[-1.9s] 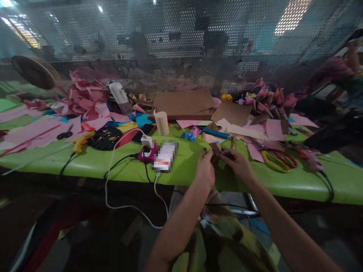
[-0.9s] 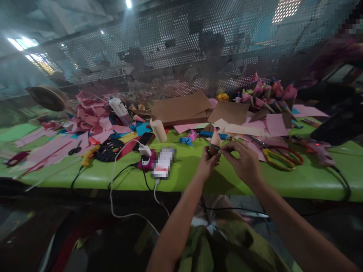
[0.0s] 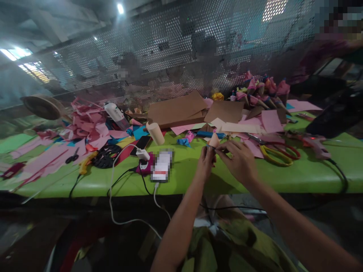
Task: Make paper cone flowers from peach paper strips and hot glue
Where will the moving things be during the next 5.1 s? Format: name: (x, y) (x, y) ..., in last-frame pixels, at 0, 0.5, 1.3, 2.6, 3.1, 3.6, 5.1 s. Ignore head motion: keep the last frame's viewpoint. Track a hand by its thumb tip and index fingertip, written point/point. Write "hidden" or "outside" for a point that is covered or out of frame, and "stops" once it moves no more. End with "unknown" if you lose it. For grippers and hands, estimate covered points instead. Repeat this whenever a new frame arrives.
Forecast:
right hand: (216, 149)/(217, 153) (216, 148)/(218, 152) (219, 148)/(221, 149) (217, 150)/(219, 151) (217, 150)/(219, 151) (218, 148)/(221, 151) (220, 145)/(226, 150)

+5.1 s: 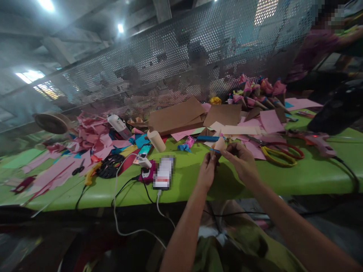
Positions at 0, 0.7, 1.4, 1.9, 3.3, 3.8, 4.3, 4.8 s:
left hand: (216, 154)/(218, 156) (218, 157)/(215, 154) (218, 158)/(212, 149) (216, 157)/(211, 150) (216, 155)/(218, 157) (213, 154)/(218, 162) (212, 153)/(217, 157) (209, 152)/(213, 156)

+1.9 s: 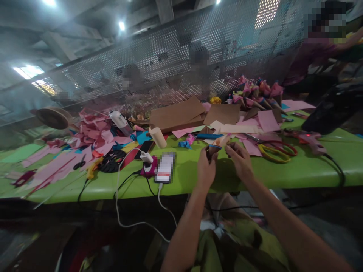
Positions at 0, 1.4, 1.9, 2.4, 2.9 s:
left hand: (215, 153)/(211, 147) (215, 151)/(217, 154) (213, 150)/(217, 158) (212, 149)/(216, 153) (209, 148)/(212, 152)

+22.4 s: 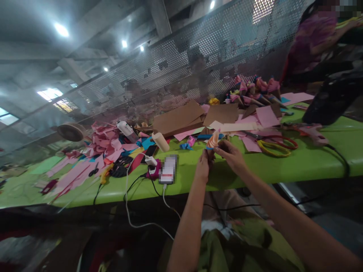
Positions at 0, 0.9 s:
right hand: (213, 148)/(217, 151) (211, 149)/(210, 146)

